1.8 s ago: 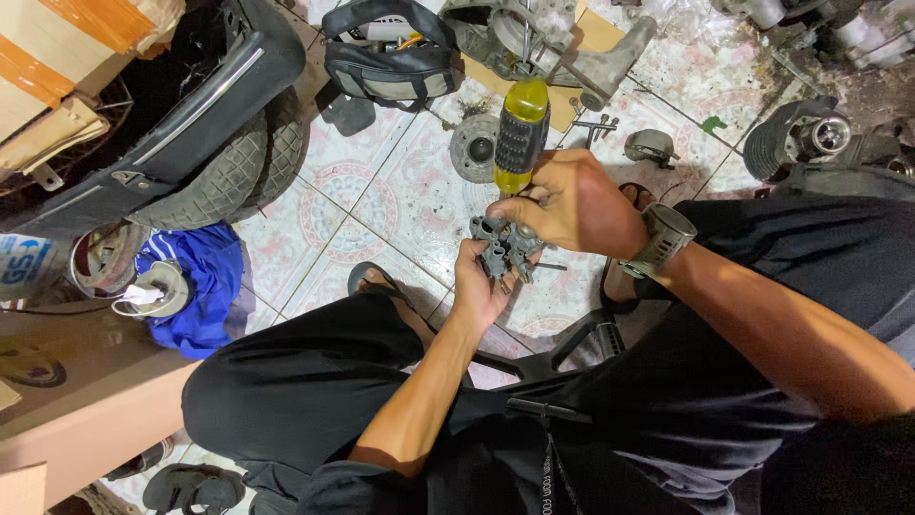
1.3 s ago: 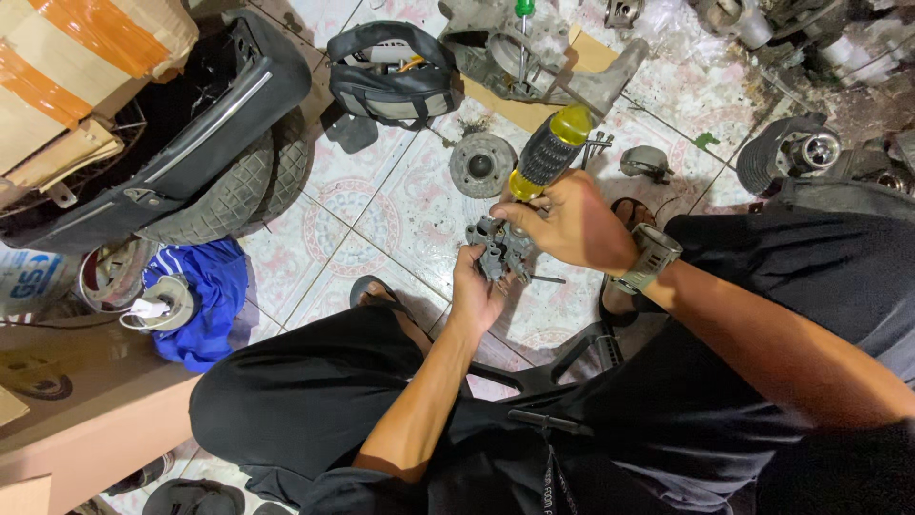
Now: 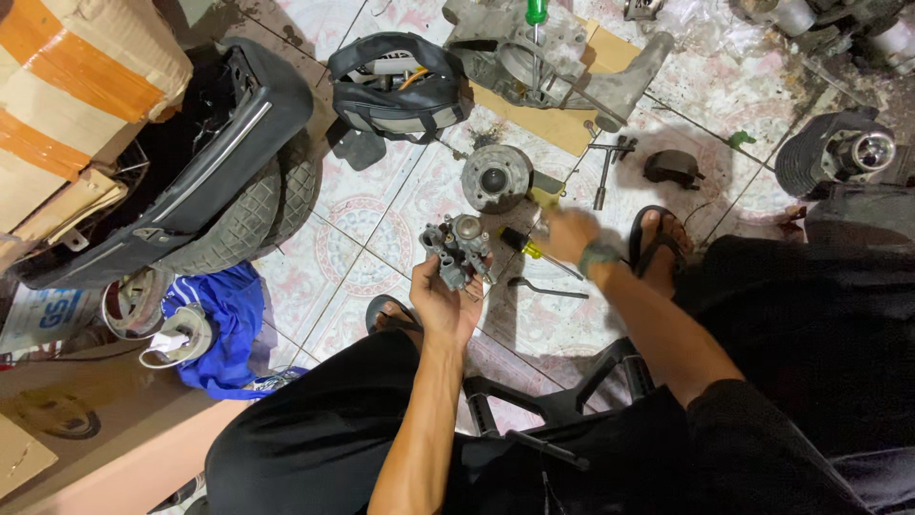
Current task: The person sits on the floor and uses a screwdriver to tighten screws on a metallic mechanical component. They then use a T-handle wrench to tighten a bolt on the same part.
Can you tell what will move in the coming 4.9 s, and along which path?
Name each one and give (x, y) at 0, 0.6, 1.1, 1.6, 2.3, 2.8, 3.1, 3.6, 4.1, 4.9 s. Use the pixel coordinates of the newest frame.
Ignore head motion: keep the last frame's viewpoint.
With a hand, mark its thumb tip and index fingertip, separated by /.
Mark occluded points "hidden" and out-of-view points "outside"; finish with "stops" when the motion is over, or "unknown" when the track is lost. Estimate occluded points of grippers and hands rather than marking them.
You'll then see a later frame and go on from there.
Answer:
metal carburetor body: (456, 250) (442, 247) (434, 246) (443, 245) (455, 242) (461, 242) (462, 241) (469, 238) (487, 231) (492, 231)
green and black screwdriver: (536, 17) (539, 7) (558, 95) (575, 172) (572, 149) stops
left hand: (434, 256)/(448, 236) (419, 257)/(444, 223) (413, 254)/(438, 222) (421, 252)/(441, 217) (433, 247)/(448, 222) (438, 248)/(451, 225) (440, 244)/(455, 223) (447, 239)/(461, 222) (466, 232)/(480, 211) (473, 239)/(481, 224)
right hand: (534, 236)/(545, 223) (524, 8)/(548, 9) (552, 19)/(538, 20) (566, 183)/(578, 180) (568, 161)/(578, 156) (568, 162)/(589, 149) (583, 188)/(582, 184) (564, 198)/(571, 197) (619, 174)/(623, 174) (621, 166)/(622, 165)

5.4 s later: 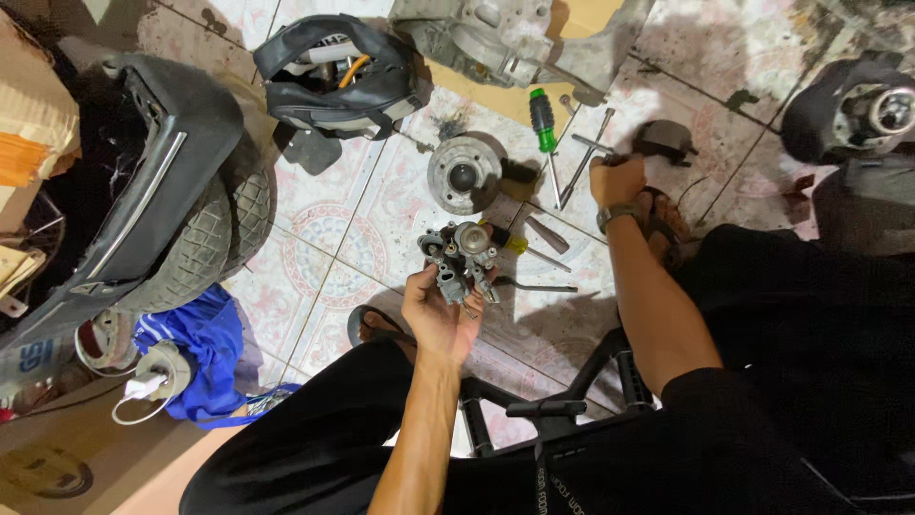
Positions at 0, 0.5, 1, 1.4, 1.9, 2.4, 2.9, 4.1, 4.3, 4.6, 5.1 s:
metal carburetor body: (460, 259) (451, 264) (439, 263) (411, 270) (398, 280) (397, 292) (399, 289) (385, 301) (385, 302) (383, 298) (393, 278)
long metal sleeve bolt: hidden hidden (537, 176) (459, 218) (442, 259) (454, 284) (449, 289) (434, 303) (434, 302) (441, 267) (446, 243)
left hand: (438, 265)/(450, 248) (426, 270)/(439, 251) (412, 270)/(433, 245) (381, 283)/(416, 234) (366, 297)/(396, 249) (362, 303)/(402, 258) (369, 301)/(403, 257) (356, 317)/(391, 264) (353, 320)/(391, 261) (353, 315)/(394, 255) (362, 295)/(403, 241)
right hand: (601, 159)/(614, 161) (613, 166)/(619, 168) (552, 174)/(553, 163) (475, 215)/(463, 197) (460, 261)/(452, 238) (479, 295)/(471, 275) (469, 292)/(463, 275) (442, 317)/(436, 291) (444, 314)/(434, 295) (466, 274)/(465, 248) (578, 167)/(582, 163)

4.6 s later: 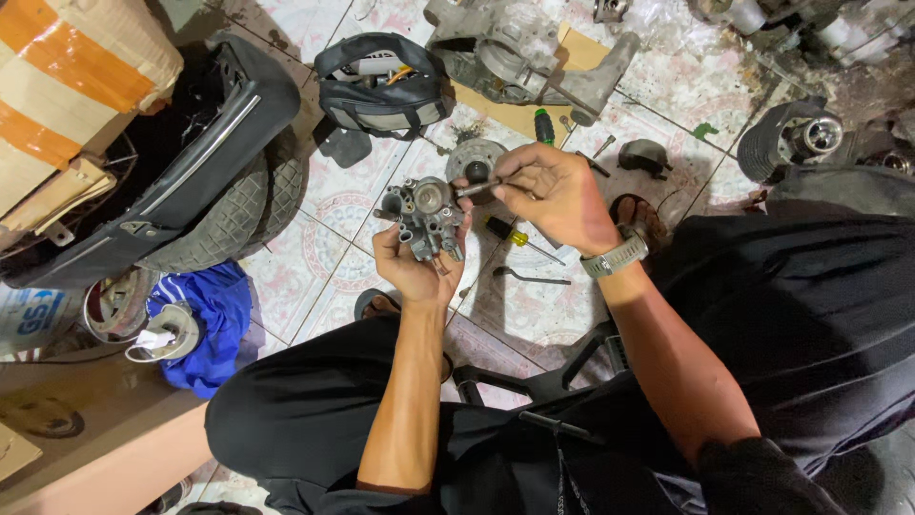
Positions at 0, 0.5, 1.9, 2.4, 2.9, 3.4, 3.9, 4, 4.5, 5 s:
metal carburetor body: (425, 217) (431, 212) (460, 214) (463, 204) (469, 204) (474, 205) (476, 207) (475, 208) (480, 214) (470, 213)
long metal sleeve bolt: hidden hidden (498, 190) (463, 188) (462, 195) hidden hidden hidden hidden hidden
left hand: (400, 226)/(437, 184) (405, 220)/(440, 184) (432, 219)/(457, 190) (437, 206)/(469, 182) (442, 209)/(462, 185) (451, 208)/(475, 187) (455, 208)/(480, 188) (456, 207)/(483, 187) (464, 211)/(487, 193) (459, 222)/(467, 186)
right hand: (497, 195)/(499, 171) (577, 169)/(581, 167) (513, 193)/(493, 173) (469, 201)/(460, 172) (457, 211)/(470, 189) (479, 221)/(483, 208) (487, 221)/(496, 208) (486, 220)/(499, 212) (495, 228)/(504, 205) (500, 232)/(516, 225)

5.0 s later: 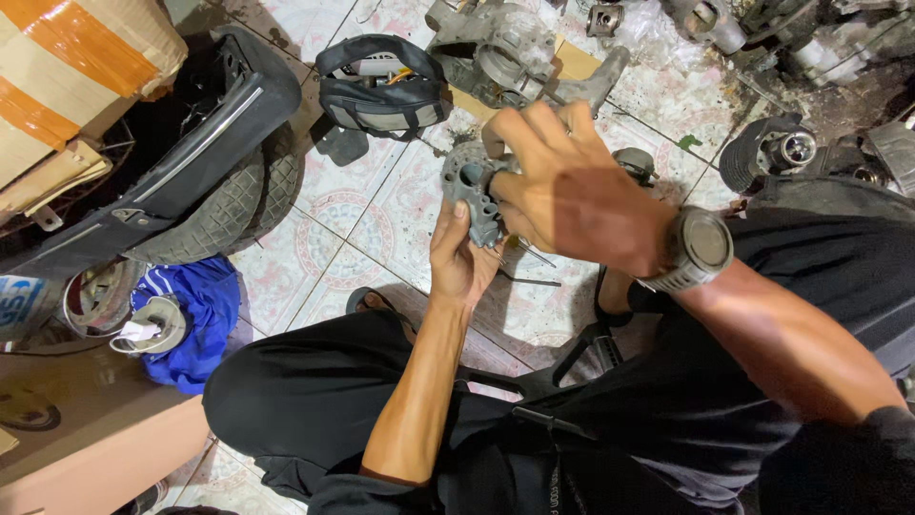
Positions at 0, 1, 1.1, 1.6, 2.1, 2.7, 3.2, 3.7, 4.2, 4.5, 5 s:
metal carburetor body: (479, 196) (497, 202) (498, 197) (498, 194) (517, 212) (523, 210) stops
long metal sleeve bolt: hidden hidden hidden (520, 207) (531, 182) (541, 180) (545, 184) (545, 183) (550, 188) stops
left hand: (467, 206)/(474, 173) (463, 218)/(474, 166) (466, 215)/(475, 164) (477, 206)/(475, 164) (511, 218)/(495, 176) (521, 219)/(497, 173) (528, 219)/(504, 172) (526, 217)/(500, 170) (534, 221)/(504, 168) (541, 224)/(515, 170) (534, 221)/(505, 168)
right hand: (508, 213)/(524, 207) (508, 240)/(525, 200) (512, 240)/(527, 205) (529, 222)/(545, 209) (540, 200)/(546, 172) (535, 201)/(541, 177) (532, 201)/(538, 181) (531, 194)/(530, 172) (542, 196)/(532, 182) (545, 199)/(544, 185) (545, 197)/(538, 186)

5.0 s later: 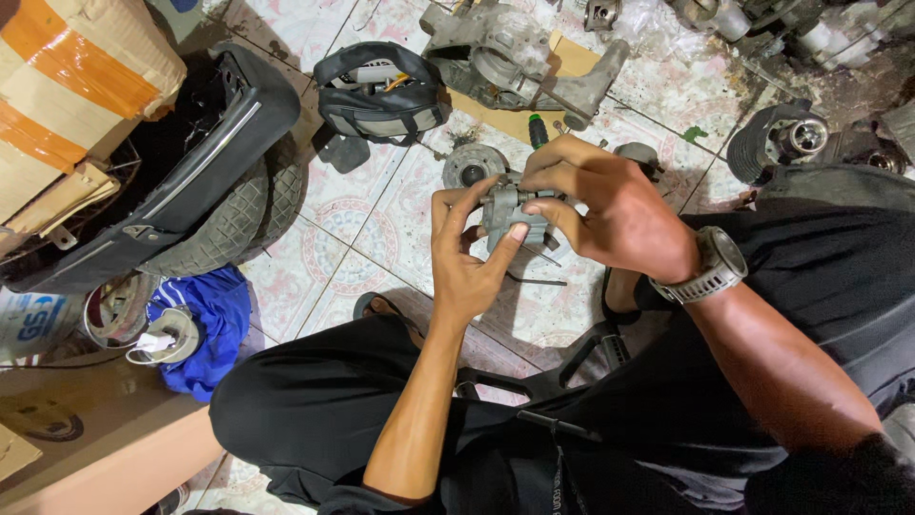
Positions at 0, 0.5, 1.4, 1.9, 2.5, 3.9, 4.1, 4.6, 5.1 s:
metal carburetor body: (515, 215) (512, 213) (473, 199) (463, 202) (467, 214) (499, 225) (493, 223) (469, 224) (459, 223)
metal T-handle wrench: hidden hidden (570, 182) (574, 197) (603, 75) (565, 156) (563, 161) (554, 185) (540, 187)
long metal sleeve bolt: hidden hidden (517, 198) (503, 203) (512, 213) (552, 207) (545, 209) (517, 225) (509, 224)
left hand: (523, 227)/(491, 176) (523, 226)/(490, 179) (465, 208)/(443, 181) (459, 209)/(438, 182) (457, 212)/(441, 175) (506, 235)/(468, 200) (499, 233)/(462, 196) (469, 227)/(438, 184) (456, 227)/(433, 184)
right hand: (531, 204)/(524, 194) (533, 204)/(519, 193) (596, 154)/(605, 162) (577, 187)/(592, 189) (603, 73)/(597, 61) (571, 154)/(578, 129) (571, 163)/(604, 119) (585, 185)/(582, 169) (605, 184)/(581, 125)

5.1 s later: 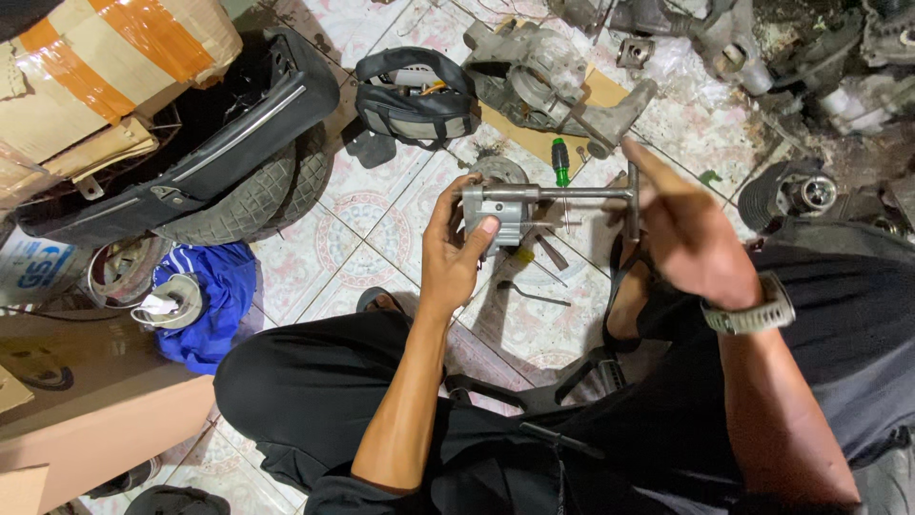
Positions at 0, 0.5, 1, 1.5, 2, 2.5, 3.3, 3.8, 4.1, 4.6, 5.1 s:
metal carburetor body: (496, 217) (501, 221) (491, 217) (502, 219) (495, 221) (494, 221) (492, 226) (479, 221) (492, 229) (478, 225) (488, 227)
metal T-handle wrench: (579, 193) (582, 206) (570, 196) (579, 199) (575, 202) (572, 204) (567, 216) (559, 212) (568, 217) stops
long metal sleeve bolt: (543, 225) (549, 230) (533, 229) (548, 229) (544, 230) (536, 235) (534, 239) (520, 237) (537, 243) (523, 241) (533, 243)
left hand: (493, 220)/(475, 178) (504, 227)/(483, 181) (486, 219)/(470, 183) (503, 225)/(481, 181) (497, 225)/(477, 183) (490, 220)/(477, 187) (500, 218)/(481, 197) (489, 214)/(475, 194) (505, 223)/(487, 202) (486, 218)/(474, 193) (493, 221)/(483, 196)
right hand: (641, 198)/(626, 140) (626, 173)/(634, 248) (619, 220)/(612, 175) (630, 187)/(635, 189) (623, 195)/(633, 238) (626, 210)/(617, 161) (604, 203)/(606, 249) (600, 228)/(593, 207) (620, 193)/(614, 244) (617, 227)/(606, 189) (605, 217)/(615, 174)

